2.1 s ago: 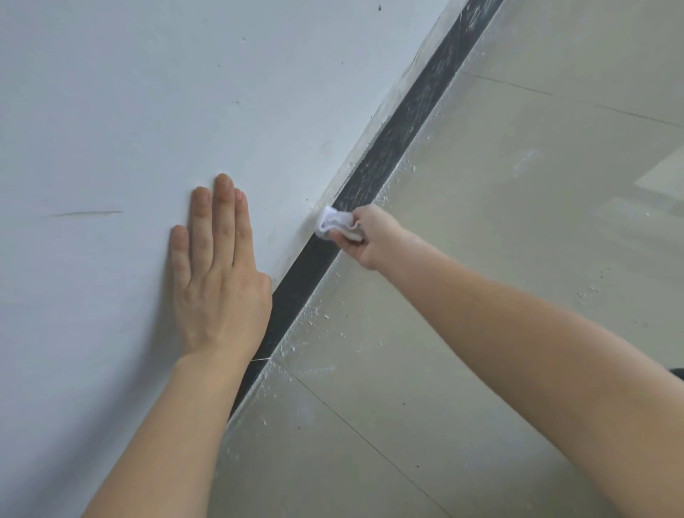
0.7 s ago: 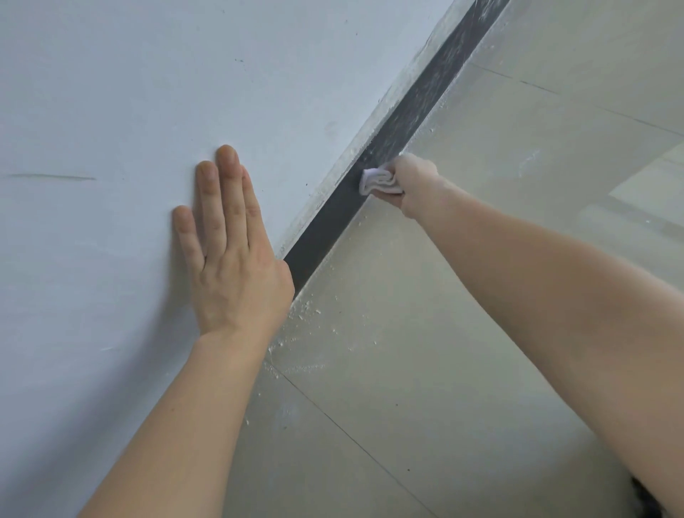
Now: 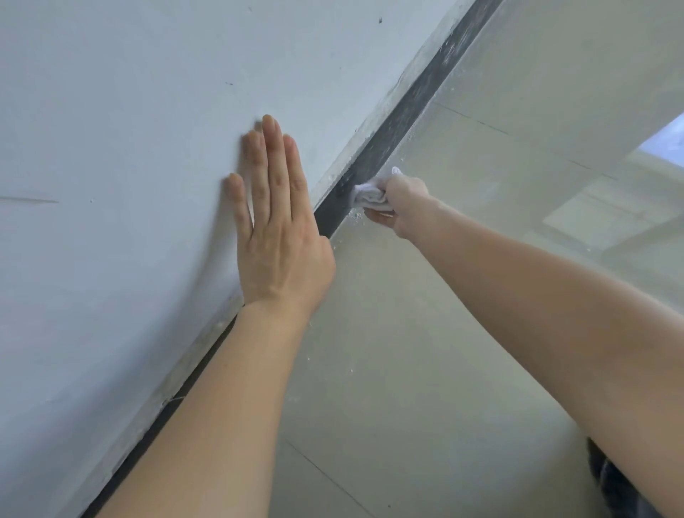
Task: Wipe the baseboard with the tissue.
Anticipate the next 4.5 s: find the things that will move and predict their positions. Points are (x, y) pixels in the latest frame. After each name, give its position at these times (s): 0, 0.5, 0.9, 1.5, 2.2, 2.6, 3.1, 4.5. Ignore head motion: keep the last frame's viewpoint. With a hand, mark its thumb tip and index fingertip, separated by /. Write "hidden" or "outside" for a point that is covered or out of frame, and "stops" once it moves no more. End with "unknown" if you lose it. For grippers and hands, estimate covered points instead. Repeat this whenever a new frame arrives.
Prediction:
folded white tissue: (372, 195) (379, 172) (402, 219) (365, 188) (318, 259) (371, 192) (343, 194) (317, 251)
left hand: (289, 226)/(276, 130) (323, 164)/(325, 90) (310, 163)/(327, 81) (329, 130)/(357, 37) (330, 133)/(347, 52) (327, 119)/(352, 51) (337, 95)/(343, 78) (281, 178)/(307, 116)
right hand: (377, 196)/(369, 188) (386, 162)/(379, 168) (405, 210)/(403, 217) (366, 189)/(366, 183) (324, 244)/(316, 250) (374, 191)/(365, 189) (351, 199)/(340, 194) (323, 249)/(319, 243)

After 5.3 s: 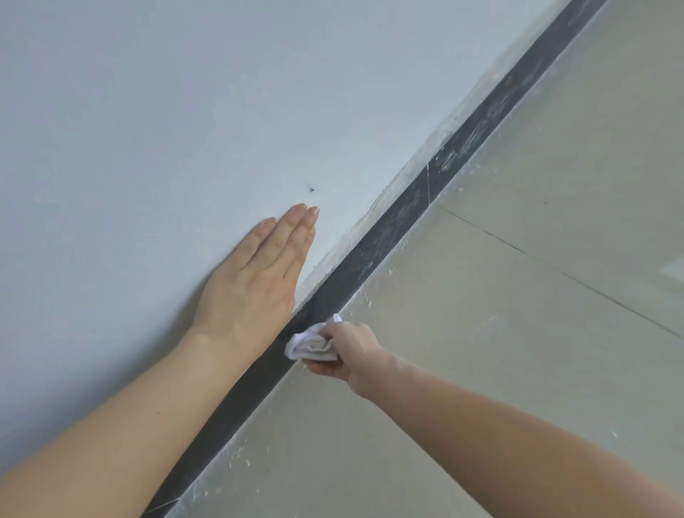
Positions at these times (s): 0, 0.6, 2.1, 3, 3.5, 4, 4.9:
folded white tissue: (312, 344) (408, 220) (395, 239) (402, 241) (395, 248) (427, 217) (479, 166)
left hand: (290, 276)/(317, 219) (286, 270)/(310, 214) (297, 284)/(299, 227) (334, 246)/(348, 198) (335, 244)/(351, 195) (330, 246)/(345, 198) (404, 188)/(421, 130)
right hand: (318, 340)/(312, 340) (421, 216)/(425, 216) (407, 228)/(405, 225) (410, 237)/(407, 233) (406, 242)/(396, 241) (434, 213)/(430, 210) (490, 162)/(478, 161)

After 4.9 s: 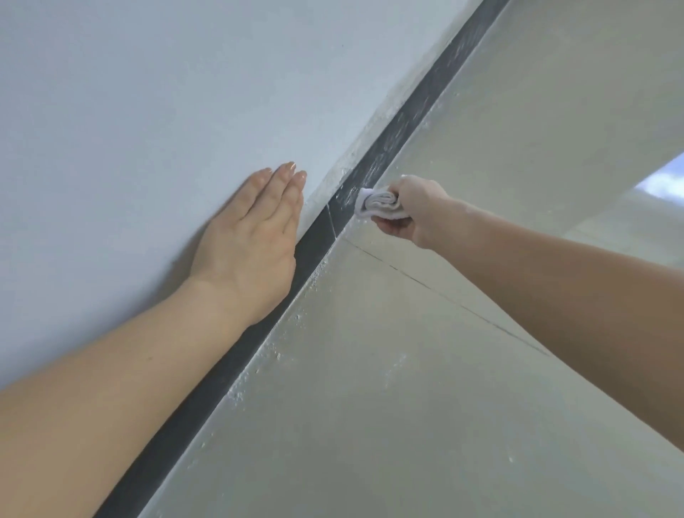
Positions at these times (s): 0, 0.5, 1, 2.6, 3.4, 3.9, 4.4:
folded white tissue: (379, 204) (398, 146) (447, 167) (360, 184) (394, 148) (376, 183) (414, 144)
right hand: (389, 200)/(378, 200) (399, 128)/(405, 122) (448, 156)/(455, 149) (370, 173)/(361, 176) (404, 142)/(395, 145) (380, 169)/(378, 165) (423, 131)/(420, 132)

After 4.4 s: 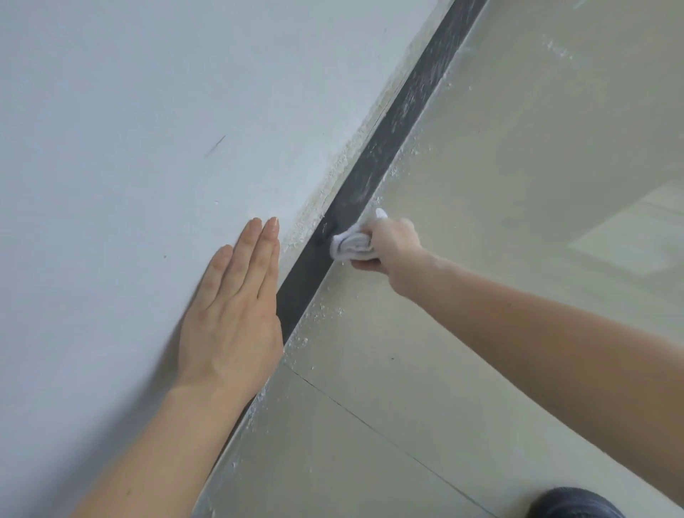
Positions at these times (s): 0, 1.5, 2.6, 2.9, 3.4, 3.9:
folded white tissue: (354, 245) (382, 253) (389, 190) (343, 236) (365, 226) (406, 115)
left hand: (255, 304)/(262, 232) (297, 211)/(293, 144) (290, 163)/(322, 104) (299, 155)/(317, 103) (297, 170)/(320, 100) (289, 181)/(316, 101)
right hand: (362, 229)/(360, 228) (389, 239)/(379, 242) (396, 188)/(394, 182) (351, 212)/(340, 222) (366, 215)/(361, 217) (415, 108)/(403, 112)

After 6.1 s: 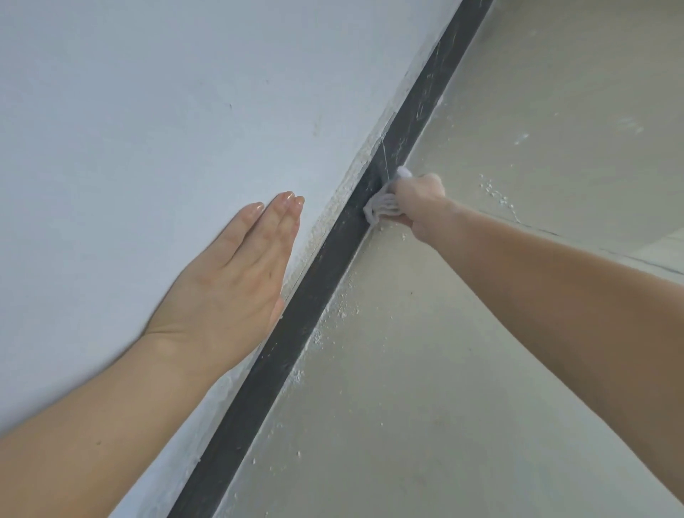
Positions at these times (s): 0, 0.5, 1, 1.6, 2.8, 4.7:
folded white tissue: hidden (384, 190) (386, 177) (364, 236) (477, 229) (429, 111)
left hand: (279, 276)/(289, 203) (278, 275)/(285, 206) (280, 274)/(285, 204) (264, 290)/(258, 221) (322, 236)/(330, 145) outside

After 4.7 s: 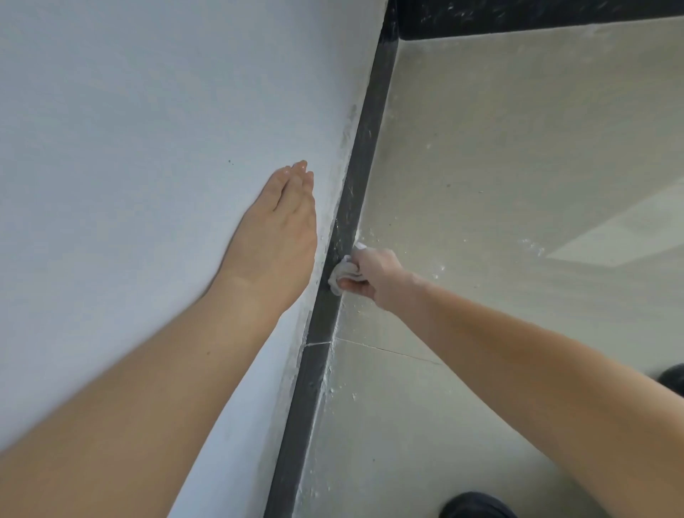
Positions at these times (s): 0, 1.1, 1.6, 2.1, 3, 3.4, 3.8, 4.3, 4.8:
folded white tissue: (345, 273) (358, 267) (352, 210) (343, 245) (376, 181) (355, 188) (353, 219) (387, 115) (373, 139)
left hand: (312, 229)/(319, 170) (319, 237)/(305, 191) (315, 218)/(301, 179) (323, 184)/(310, 144) (335, 181)/(317, 151) (334, 165)/(312, 143) (324, 113)/(314, 79) (332, 97)/(315, 81) (339, 105)/(317, 86)
right hand: (350, 259)/(352, 257) (372, 258)/(364, 267) (358, 196)/(364, 192) (351, 230)/(352, 228) (383, 173)/(375, 177) (361, 170)/(349, 171) (360, 205)/(352, 212) (391, 115)/(392, 117) (366, 138)/(359, 133)

